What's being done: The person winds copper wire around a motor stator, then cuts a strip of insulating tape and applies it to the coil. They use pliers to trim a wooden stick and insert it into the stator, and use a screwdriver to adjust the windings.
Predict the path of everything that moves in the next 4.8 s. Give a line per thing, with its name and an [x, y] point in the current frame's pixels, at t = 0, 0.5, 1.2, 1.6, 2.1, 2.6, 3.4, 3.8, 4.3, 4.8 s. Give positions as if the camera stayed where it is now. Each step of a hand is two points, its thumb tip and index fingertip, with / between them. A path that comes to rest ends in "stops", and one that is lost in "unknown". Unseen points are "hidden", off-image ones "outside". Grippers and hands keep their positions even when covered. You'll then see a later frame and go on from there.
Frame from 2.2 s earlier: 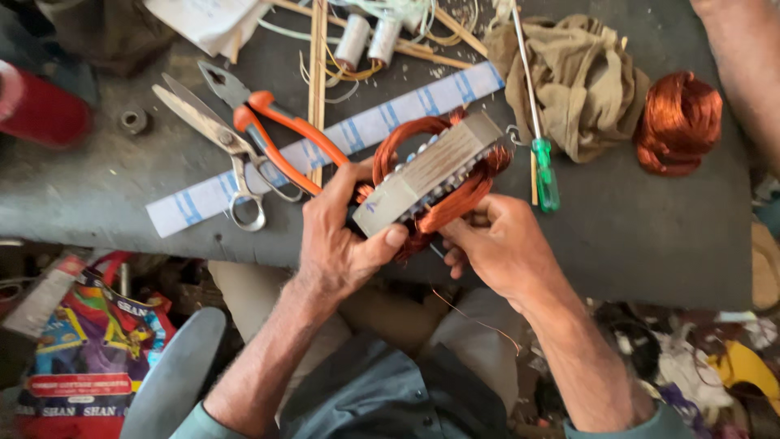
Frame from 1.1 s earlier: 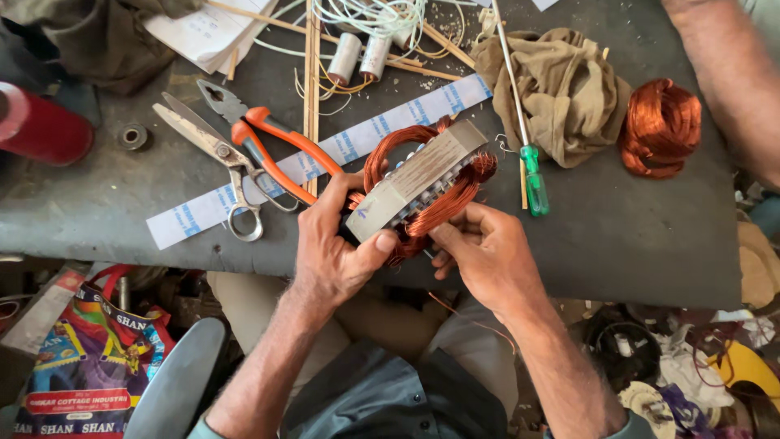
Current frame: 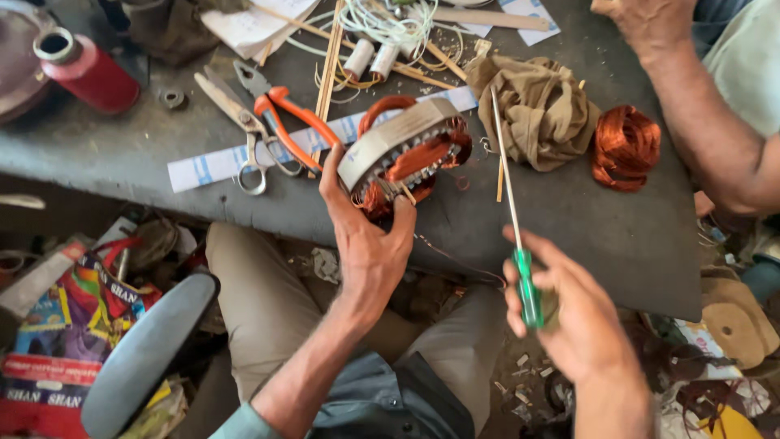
green-handled screwdriver: [514, 219] [503, 308] [480, 327] [480, 322] [479, 319] [475, 321] [473, 324] [470, 326] [469, 321] [469, 317]
left hand: [403, 198]/[336, 146] [423, 222]/[320, 151] [423, 220]/[331, 153] [425, 220]/[333, 152] [424, 220]/[334, 153] [425, 218]/[334, 153] [417, 218]/[337, 150] [411, 209]/[335, 146] stops
right hand: [538, 273]/[512, 235] [526, 377]/[525, 341] [521, 389]/[509, 362] [530, 383]/[511, 357] [531, 377]/[509, 352] [519, 382]/[497, 354] [517, 382]/[497, 356] [512, 390]/[489, 359] [513, 379]/[490, 351] [509, 375]/[488, 349]

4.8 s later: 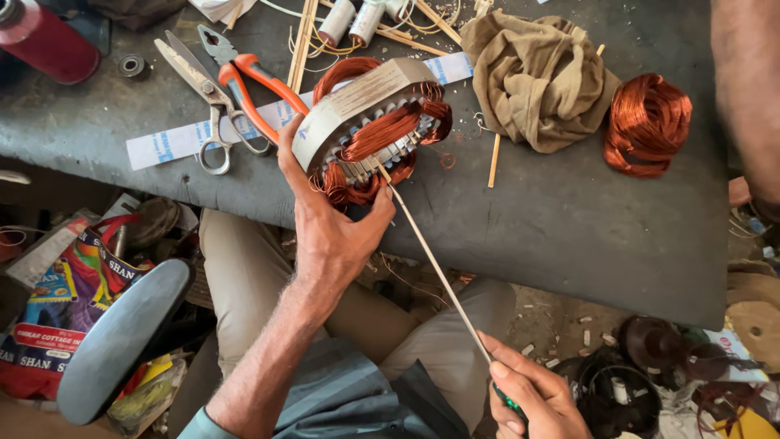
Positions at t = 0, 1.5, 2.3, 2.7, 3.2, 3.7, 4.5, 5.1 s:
motor stator with copper windings: [370, 124] [363, 115] [361, 114] [362, 111] [365, 108] [360, 111] stops
green-handled screwdriver: [458, 306] [458, 298] [455, 291] [456, 291] [456, 294] [454, 291] [483, 298] [555, 260]
short wooden stick: [383, 172] [378, 163] [374, 158] [376, 157] [377, 155] [371, 156] hidden hidden
left hand: [384, 185]/[290, 115] [377, 181]/[281, 106] [376, 181]/[278, 106] [376, 180]/[278, 104] [381, 179]/[279, 109] [375, 179]/[278, 111] [370, 179]/[275, 103] [351, 188]/[268, 98]
right hand: [498, 370]/[479, 341] [497, 359]/[475, 330] [492, 355]/[469, 326] [491, 355]/[467, 322] [483, 357]/[468, 321] [497, 351]/[478, 319] [527, 361]/[506, 324] [571, 321]/[581, 283]

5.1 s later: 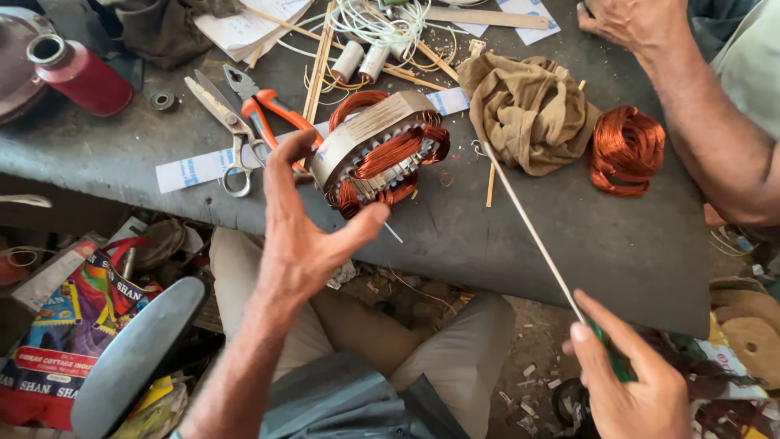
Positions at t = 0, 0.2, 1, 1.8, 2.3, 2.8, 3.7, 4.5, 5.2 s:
motor stator with copper windings: [380, 149] [379, 150] [381, 154] [379, 156] [382, 160] [365, 145] [356, 148] [374, 158] [384, 158]
green-handled screwdriver: [558, 277] [532, 223] [497, 171] [495, 166] [499, 169] [484, 142] [520, 161] [605, 216] [452, 354]
left hand: [376, 212]/[306, 136] [339, 165]/[324, 140] [370, 99]/[375, 149] [368, 98]/[380, 145] [353, 117]/[362, 150] [339, 169]/[354, 135] [411, 152]/[373, 152] [362, 200]/[360, 98] [378, 230]/[365, 109]
right hand: [577, 333]/[583, 298] [551, 280]/[563, 249] [521, 221]/[528, 200] [522, 222]/[531, 200] [519, 215]/[530, 194] [456, 186]/[490, 161] [538, 220]/[553, 210] [558, 336]/[557, 292] outside/[469, 397]

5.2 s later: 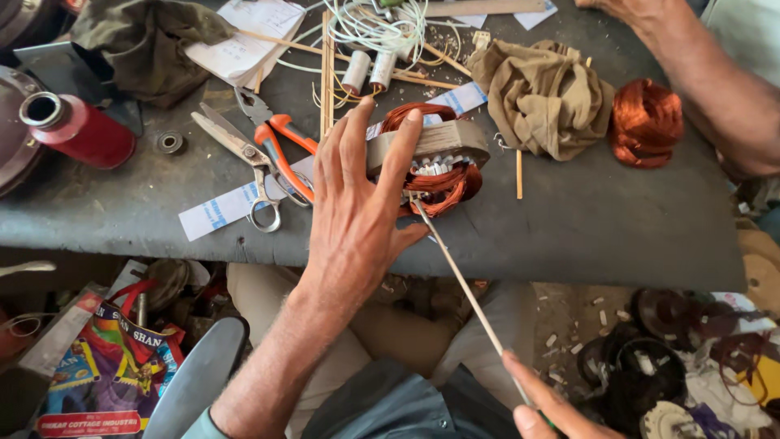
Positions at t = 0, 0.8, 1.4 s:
green-handled screwdriver: [490, 330] [499, 338] [494, 352]
right hand: [521, 411]/[513, 367] outside/[530, 405] outside/[530, 403]

